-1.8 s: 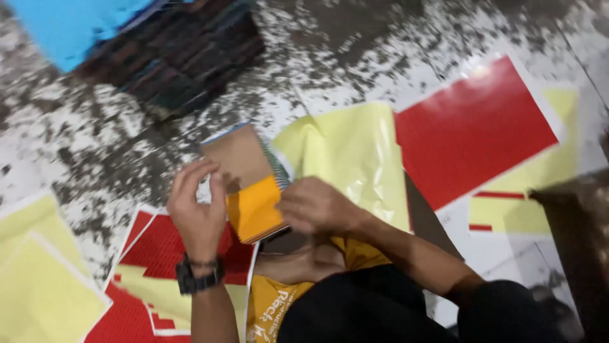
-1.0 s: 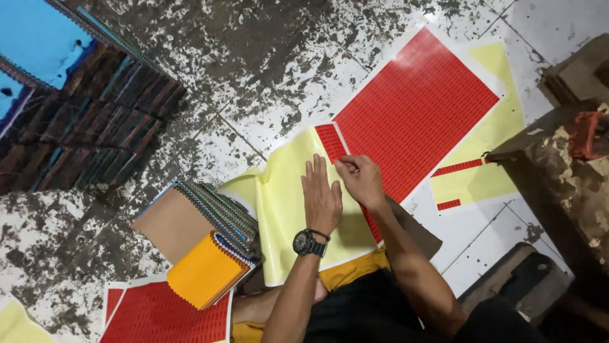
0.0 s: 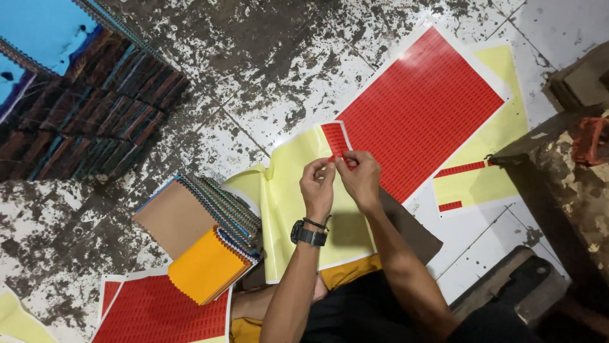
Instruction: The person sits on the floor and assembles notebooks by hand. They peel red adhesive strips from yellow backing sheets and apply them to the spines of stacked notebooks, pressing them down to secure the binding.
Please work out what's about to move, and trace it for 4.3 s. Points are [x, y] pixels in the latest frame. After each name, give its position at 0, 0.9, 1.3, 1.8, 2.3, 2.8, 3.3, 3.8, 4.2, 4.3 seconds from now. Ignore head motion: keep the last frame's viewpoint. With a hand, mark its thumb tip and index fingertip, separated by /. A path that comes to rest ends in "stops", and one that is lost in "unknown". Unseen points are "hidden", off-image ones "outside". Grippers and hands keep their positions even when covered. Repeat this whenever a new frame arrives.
left hand: [331, 166]/[329, 161] [332, 166]/[315, 152] [329, 161]/[310, 143] [332, 158]/[312, 137] [327, 164]/[307, 146] [336, 156]/[312, 136] [327, 160]/[302, 146] [287, 152]/[291, 144] [292, 155]/[293, 145] [293, 155]/[294, 144]
right hand: [338, 161]/[345, 154] [335, 157]/[345, 151] [333, 158]/[341, 151] [349, 150]/[343, 149] [335, 154]/[339, 149] [343, 161]/[342, 146] [332, 151]/[339, 147] [310, 179]/[322, 159] [332, 147]/[338, 143] [332, 146]/[339, 143]

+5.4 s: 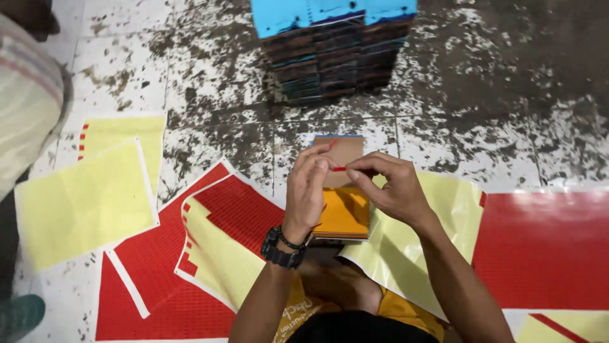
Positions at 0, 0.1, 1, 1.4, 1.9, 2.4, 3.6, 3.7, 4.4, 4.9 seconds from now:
small red sticker: [338, 169] [330, 171] [321, 146] [322, 144] hidden hidden hidden hidden hidden hidden
small red sticker: hidden hidden hidden hidden [304, 142] [320, 149] [324, 143] hidden hidden hidden
left hand: [323, 161]/[337, 169] [314, 161]/[330, 169] [305, 160]/[316, 151] [312, 160]/[321, 150] [298, 158]/[300, 133] [307, 160]/[314, 137] [296, 157]/[309, 144] [292, 159]/[300, 138] [311, 160]/[316, 139] [318, 167]/[322, 138]
right hand: [350, 173]/[346, 167] [342, 174]/[338, 171] [331, 149]/[328, 148] [336, 150]/[333, 134] [333, 145]/[338, 151] [329, 155]/[327, 152] [333, 146]/[338, 150] [337, 154]/[338, 155] [331, 160]/[329, 156] [331, 153]/[330, 151]

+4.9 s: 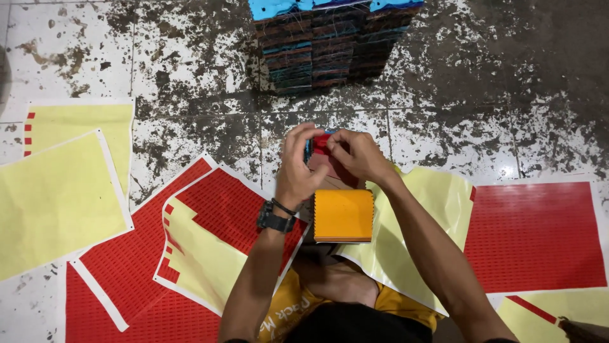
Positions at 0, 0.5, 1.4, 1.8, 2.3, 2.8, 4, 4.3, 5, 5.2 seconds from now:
small red sticker: hidden hidden [306, 149] [320, 151] [321, 140] hidden hidden hidden hidden hidden
left hand: [318, 166]/[323, 134] [301, 153]/[317, 145] [295, 149]/[297, 129] [310, 155]/[317, 134] [296, 155]/[310, 146] [305, 150]/[317, 145] [293, 127]/[295, 116] [296, 146]/[307, 141] [306, 149]/[320, 144] [305, 151]/[317, 144]
right hand: [330, 149]/[329, 147] [330, 147]/[329, 147] [332, 173]/[332, 159] [330, 156]/[327, 153] [329, 145]/[328, 144] [336, 142]/[333, 128] [333, 152]/[329, 149] [327, 146]/[326, 145] [336, 143]/[335, 141] [336, 138]/[341, 145]

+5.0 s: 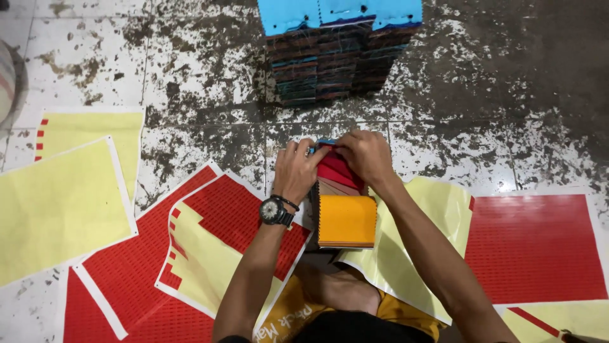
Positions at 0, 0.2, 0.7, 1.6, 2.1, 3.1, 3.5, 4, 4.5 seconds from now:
small red sticker: hidden hidden [322, 177] [324, 148] hidden hidden hidden hidden hidden
left hand: [311, 155]/[325, 150] [310, 156]/[322, 150] [317, 132]/[325, 129] [310, 153]/[319, 150] [311, 154]/[325, 148] [313, 137]/[321, 139] [322, 146]/[325, 145] [329, 167]/[333, 160] [337, 164]/[341, 156]
right hand: [340, 150]/[339, 147] [340, 144]/[345, 152] [332, 176]/[326, 171] [331, 151]/[331, 152] [343, 152]/[343, 145] [338, 164]/[340, 155] [348, 177]/[344, 170] [340, 246]/[339, 234] [353, 247]/[356, 232]

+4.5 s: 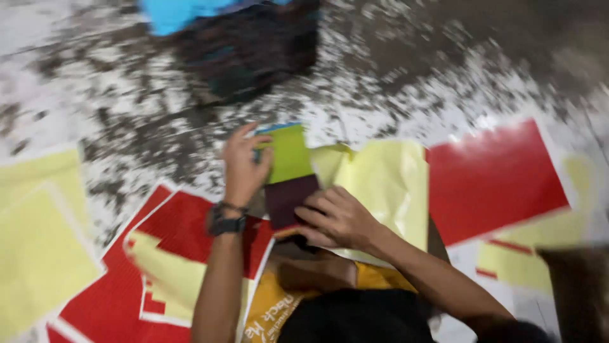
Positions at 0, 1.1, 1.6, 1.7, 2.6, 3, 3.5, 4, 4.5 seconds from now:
yellow backing sheet with red stickers: [379, 195] [374, 210] [374, 207] [376, 207] [373, 207] [373, 208] [377, 208] [371, 209] [372, 214]
left hand: [267, 150]/[270, 140] [409, 190]/[408, 167] [416, 164]/[410, 159] [416, 167]/[412, 163] [412, 168]/[399, 148] [408, 160]/[396, 141] [410, 165]/[396, 139] [402, 174]/[388, 146] [400, 176]/[390, 146]
right hand: [297, 229]/[296, 214] [405, 168]/[414, 167] [414, 169]/[417, 164] [420, 174]/[418, 163] [412, 158]/[413, 160] [412, 161]/[416, 159] [426, 160]/[424, 158] [409, 154]/[407, 161] [423, 152]/[426, 150]

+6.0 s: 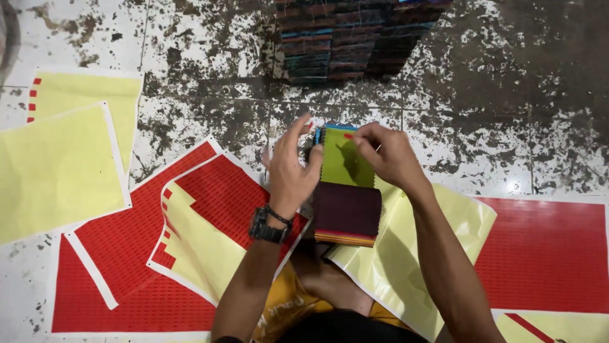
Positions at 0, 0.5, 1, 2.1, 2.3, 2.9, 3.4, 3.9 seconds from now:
small red sticker: [348, 136] [334, 137] [333, 134] hidden hidden hidden hidden hidden
left hand: [319, 146]/[309, 117] [321, 146]/[327, 142] [319, 149]/[330, 138] [308, 148]/[323, 136] [313, 146]/[329, 140] [310, 146]/[329, 133] [317, 145]/[333, 122] [312, 143]/[324, 130]
right hand: [355, 143]/[353, 140] [342, 141]/[338, 141] [345, 142]/[346, 129] [340, 143]/[337, 142] [338, 143]/[336, 142] [348, 137]/[350, 137] [350, 147]/[346, 141] [342, 145]/[339, 142]

